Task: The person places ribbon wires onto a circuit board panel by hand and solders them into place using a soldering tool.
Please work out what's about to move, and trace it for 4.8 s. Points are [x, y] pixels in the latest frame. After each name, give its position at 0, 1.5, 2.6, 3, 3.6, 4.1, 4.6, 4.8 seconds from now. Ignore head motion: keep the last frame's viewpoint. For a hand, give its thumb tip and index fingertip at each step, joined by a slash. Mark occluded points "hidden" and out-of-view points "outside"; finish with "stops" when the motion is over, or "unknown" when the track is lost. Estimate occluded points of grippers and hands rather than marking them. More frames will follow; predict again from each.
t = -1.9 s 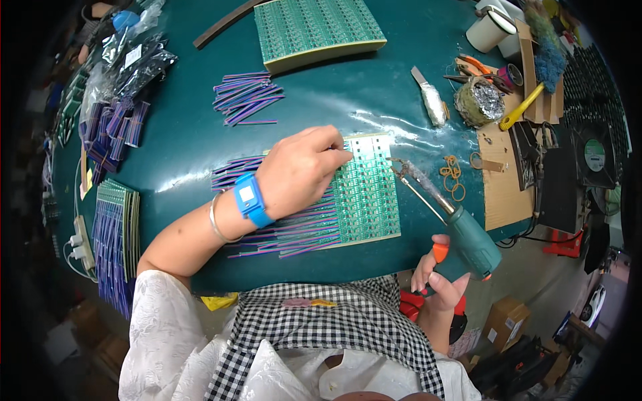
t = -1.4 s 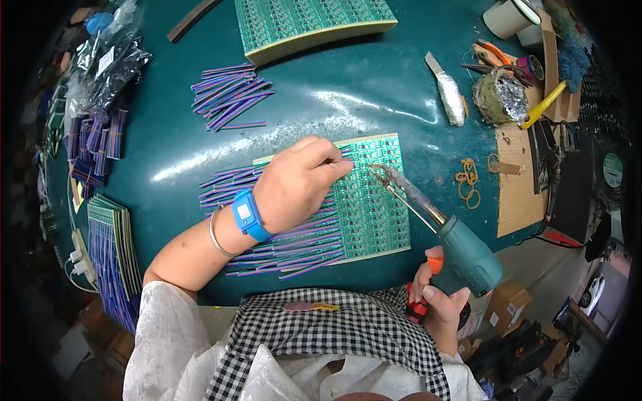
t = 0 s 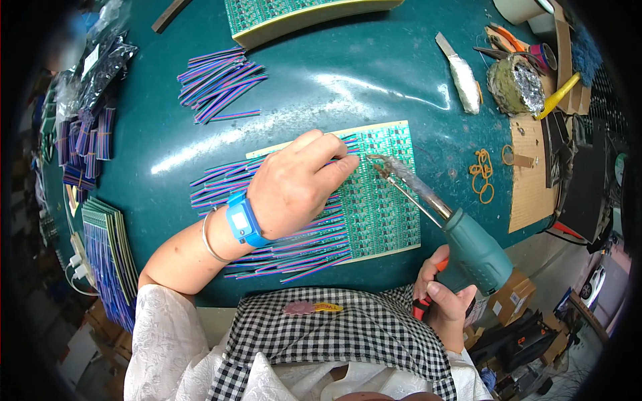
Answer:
teal soldering gun: [465, 235] [470, 236] [515, 230] [571, 198] [537, 218] [520, 219] [474, 253] [467, 247]
purple-blue ribbon wire: [349, 154] [351, 155] [349, 154] [319, 169] [319, 169] [319, 169] hidden hidden
purple-blue ribbon wire: [236, 114] [236, 114] [236, 114] [236, 114] [236, 114] [249, 112] [346, 160] [348, 159]
left hand: [329, 177]/[353, 160] [330, 185]/[352, 163] [328, 179]/[352, 160] [346, 262]/[380, 238] outside [242, 113]/[232, 106] [336, 175]/[357, 166] [332, 176]/[355, 165]
right hand: [429, 285]/[437, 250] [432, 286]/[438, 246] [474, 281]/[481, 229] [542, 236]/[554, 189] [492, 251]/[509, 205] [473, 257]/[486, 208] [437, 297]/[447, 251] [430, 296]/[438, 249]

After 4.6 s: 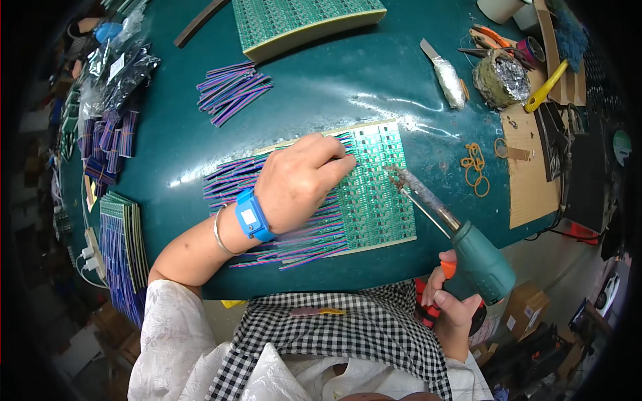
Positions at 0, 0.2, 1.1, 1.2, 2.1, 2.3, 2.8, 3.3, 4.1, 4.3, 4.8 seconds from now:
teal soldering gun: [473, 247] [466, 241] [468, 230] [464, 232] [466, 232] [461, 233] [465, 234] [477, 230] [481, 221] stops
purple-blue ribbon wire: [343, 155] [346, 157] [349, 160] [349, 159] [350, 159] [351, 160] [352, 159] [352, 160] [326, 168] stops
left hand: [335, 170]/[352, 160] [332, 172]/[352, 161] [334, 181]/[353, 163] [333, 181]/[353, 163] [337, 183]/[351, 164] [328, 185]/[350, 164] [332, 185]/[352, 165] [339, 184]/[344, 171] [269, 112]/[261, 104] stops
right hand: [437, 293]/[446, 246] [430, 291]/[438, 245] [431, 280]/[440, 240] [428, 282]/[435, 244] [427, 285]/[435, 251] [425, 283]/[435, 257] [428, 288]/[436, 249] [439, 279]/[446, 237] [448, 273]/[452, 228] stops

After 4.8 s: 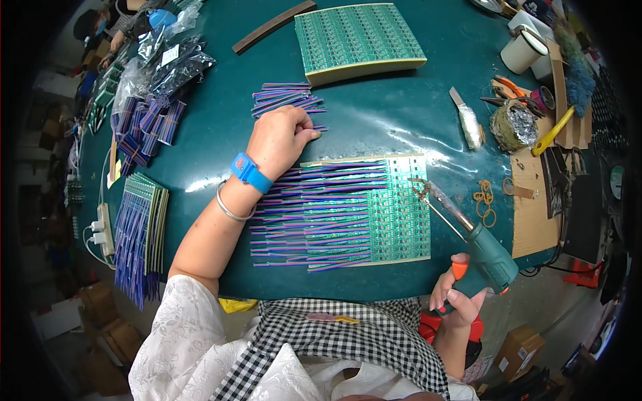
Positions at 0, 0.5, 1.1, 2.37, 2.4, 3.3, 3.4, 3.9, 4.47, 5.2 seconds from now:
teal soldering gun: [485, 245] [484, 247] [477, 268] [472, 261] [472, 262] [471, 264] [469, 266] [466, 266] [469, 264] [467, 270]
purple-blue ribbon wire: [318, 129] [318, 138] [377, 187] [378, 196] stops
left hand: [316, 133]/[307, 126] [314, 139]/[305, 133] [368, 196]/[389, 189] [366, 208]/[384, 196] [366, 207]/[384, 196] [363, 211]/[380, 196] stops
right hand: [452, 290]/[457, 251] [453, 292]/[457, 254] [442, 309]/[450, 272] [440, 304]/[448, 273] [440, 304]/[449, 273] [440, 304]/[447, 275] [434, 309]/[442, 277] [433, 306]/[443, 282] [436, 305]/[444, 276] [431, 313]/[441, 280]

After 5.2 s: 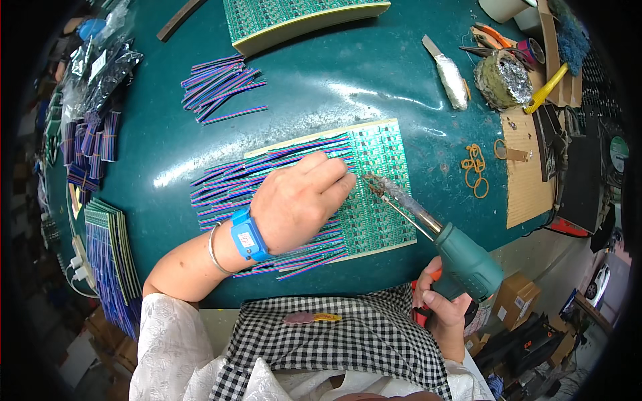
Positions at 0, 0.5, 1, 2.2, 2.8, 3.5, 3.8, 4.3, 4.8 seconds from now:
teal soldering gun: [458, 248] [465, 246] [562, 244] [497, 241] [466, 257] [477, 251] [466, 254] [473, 254] [473, 253]
purple-blue ribbon wire: [349, 172] [349, 174] [325, 168] [325, 168] hidden hidden hidden hidden hidden
purple-blue ribbon wire: [235, 114] [235, 114] [235, 114] [311, 148] [343, 181] [350, 178] stops
left hand: [329, 198]/[349, 177] [331, 201]/[350, 180] [325, 194]/[344, 177] [296, 142]/[295, 127] [326, 198]/[350, 186] [328, 205]/[350, 186] [331, 206]/[350, 186] stops
right hand: [422, 297]/[429, 260] [427, 293]/[435, 260] [526, 277]/[537, 231] [456, 284]/[468, 239] [429, 303]/[435, 264] [435, 296]/[443, 262] [428, 299]/[437, 270] stops

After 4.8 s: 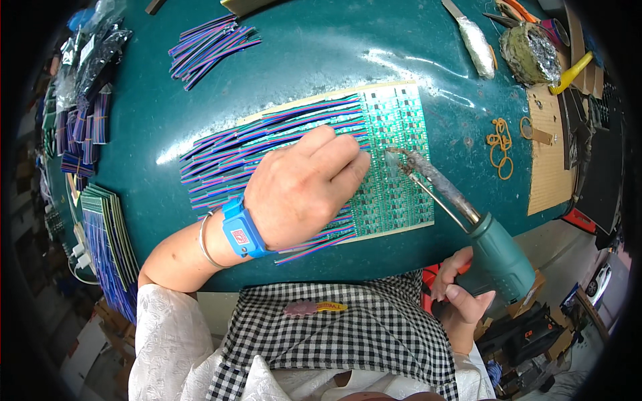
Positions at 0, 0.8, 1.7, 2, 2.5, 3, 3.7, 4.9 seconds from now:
teal soldering gun: [493, 241] [492, 241] [498, 239] [514, 232] [509, 232] [506, 240] [477, 244] [506, 238]
purple-blue ribbon wire: [362, 149] [361, 152] [363, 152] [335, 157] [335, 157] [335, 157] hidden hidden
purple-blue ribbon wire: hidden hidden hidden hidden [244, 53] [330, 123] [354, 161] [366, 182]
left hand: [337, 184]/[361, 159] [335, 183]/[361, 159] [337, 184]/[363, 159] [307, 175]/[318, 162] [246, 74]/[232, 66] [328, 138]/[337, 118] [334, 187]/[362, 167] [335, 188]/[360, 178]
right hand: [445, 290]/[456, 255] [447, 293]/[454, 251] [454, 290]/[461, 241] [468, 283]/[475, 233] [464, 279]/[476, 231] [462, 287]/[473, 237] [436, 293]/[445, 255] [460, 289]/[468, 242]

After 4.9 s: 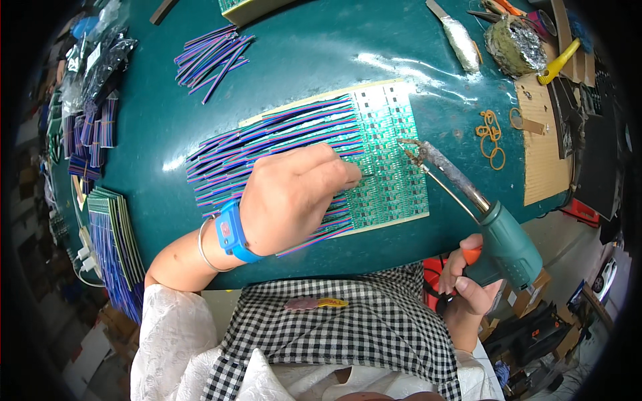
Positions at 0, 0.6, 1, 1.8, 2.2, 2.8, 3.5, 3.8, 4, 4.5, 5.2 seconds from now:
teal soldering gun: [504, 229] [594, 166] [548, 212] [478, 234] [482, 232] [480, 236] [481, 239] [474, 240] [487, 238] [477, 241] [479, 242]
purple-blue ribbon wire: [362, 176] [353, 174] [358, 153] [354, 156] [356, 155] [356, 157] stops
left hand: [333, 183]/[355, 172] [336, 167]/[354, 162] [342, 173]/[364, 157] [337, 179]/[358, 162] [336, 181]/[356, 162] [343, 184]/[356, 164] [338, 187]/[360, 162] [339, 189]/[362, 161] [339, 189]/[362, 161] [338, 191]/[362, 162] [338, 194]/[363, 164]
right hand: [459, 281]/[466, 235] [556, 196]/[566, 153] [499, 258]/[512, 206] [441, 283]/[447, 247] [445, 282]/[450, 251] [440, 284]/[452, 237] [443, 286]/[452, 245] [437, 283]/[449, 257] [446, 288]/[454, 241] [440, 285]/[448, 259] [438, 288]/[451, 240]

